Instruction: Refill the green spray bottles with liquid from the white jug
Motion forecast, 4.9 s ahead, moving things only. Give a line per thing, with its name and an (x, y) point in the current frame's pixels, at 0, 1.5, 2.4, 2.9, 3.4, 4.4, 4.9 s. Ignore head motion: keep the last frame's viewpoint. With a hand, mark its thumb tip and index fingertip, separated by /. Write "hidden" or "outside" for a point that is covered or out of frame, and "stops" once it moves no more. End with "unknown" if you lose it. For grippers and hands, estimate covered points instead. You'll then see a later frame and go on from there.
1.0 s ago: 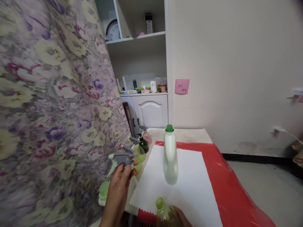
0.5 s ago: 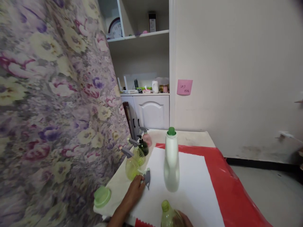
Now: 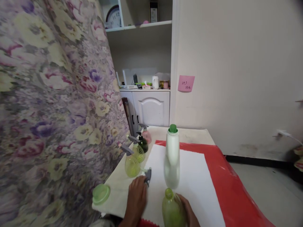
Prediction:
white detergent jug with green spout: (172, 158) (183, 156) (210, 178) (211, 179) (210, 178) (209, 177) (209, 175)
translucent green bottle body: hidden hidden (170, 192) (175, 192) (176, 190) (175, 188) (174, 186)

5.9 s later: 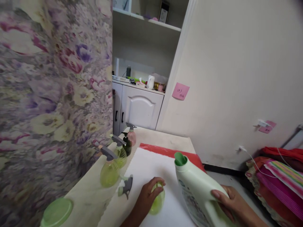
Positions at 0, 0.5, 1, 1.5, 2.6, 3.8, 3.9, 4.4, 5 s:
white detergent jug with green spout: (201, 194) (195, 195) (193, 196) (194, 196) (199, 196) stops
right hand: (211, 189)/(219, 205) (203, 198)/(210, 207) (202, 202)/(211, 206) (203, 201)/(212, 206) (204, 201)/(216, 204) (204, 199)/(213, 202) stops

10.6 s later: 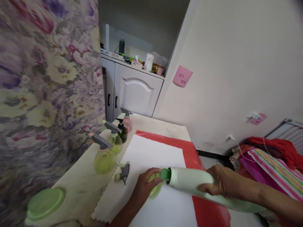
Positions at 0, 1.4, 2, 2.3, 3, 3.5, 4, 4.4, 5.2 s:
white detergent jug with green spout: (199, 184) (200, 184) (199, 184) (199, 188) (194, 166) (180, 147) stops
left hand: (162, 178)/(163, 173) (161, 179)/(162, 173) (161, 178)/(162, 173) (161, 178)/(162, 173) (159, 180)/(163, 173) (155, 184)/(161, 173) (155, 184)/(160, 173) (151, 194)/(154, 169) (115, 181)/(122, 174)
right hand: (202, 188)/(213, 190) (202, 187)/(214, 189) (201, 188)/(214, 191) (202, 192)/(212, 197) (207, 154)/(214, 173) (197, 144)/(191, 155) unknown

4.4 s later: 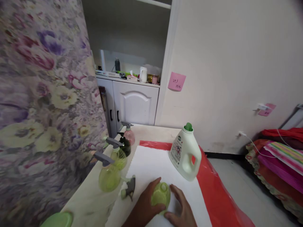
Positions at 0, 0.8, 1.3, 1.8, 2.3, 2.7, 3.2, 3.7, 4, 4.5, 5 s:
translucent green bottle body: (161, 197) (160, 200) (161, 199) (159, 199) (160, 198) (160, 197) (162, 199) (164, 199) (163, 198) (163, 205) (163, 226)
grey and pale green spray head: (130, 187) (130, 188) (134, 186) (143, 163) (150, 163) (158, 167) (164, 176) (164, 176) (161, 176) (150, 173) (150, 179)
left hand: (160, 209)/(160, 180) (122, 198)/(129, 190) (123, 199)/(131, 191) (148, 174)/(144, 162) (158, 172)/(151, 161) (163, 176)/(158, 166) (166, 185)/(164, 178) (165, 189)/(165, 179) (163, 189)/(163, 179) (155, 185)/(155, 176) (151, 193)/(155, 185)
right hand: (169, 212)/(172, 186) (159, 213)/(165, 184) (160, 212)/(166, 183) (159, 212)/(166, 183) (159, 212)/(166, 182) (159, 212)/(166, 182) (159, 212)/(166, 182) (158, 211)/(166, 181) (157, 213)/(165, 181) (160, 222)/(167, 186) unknown

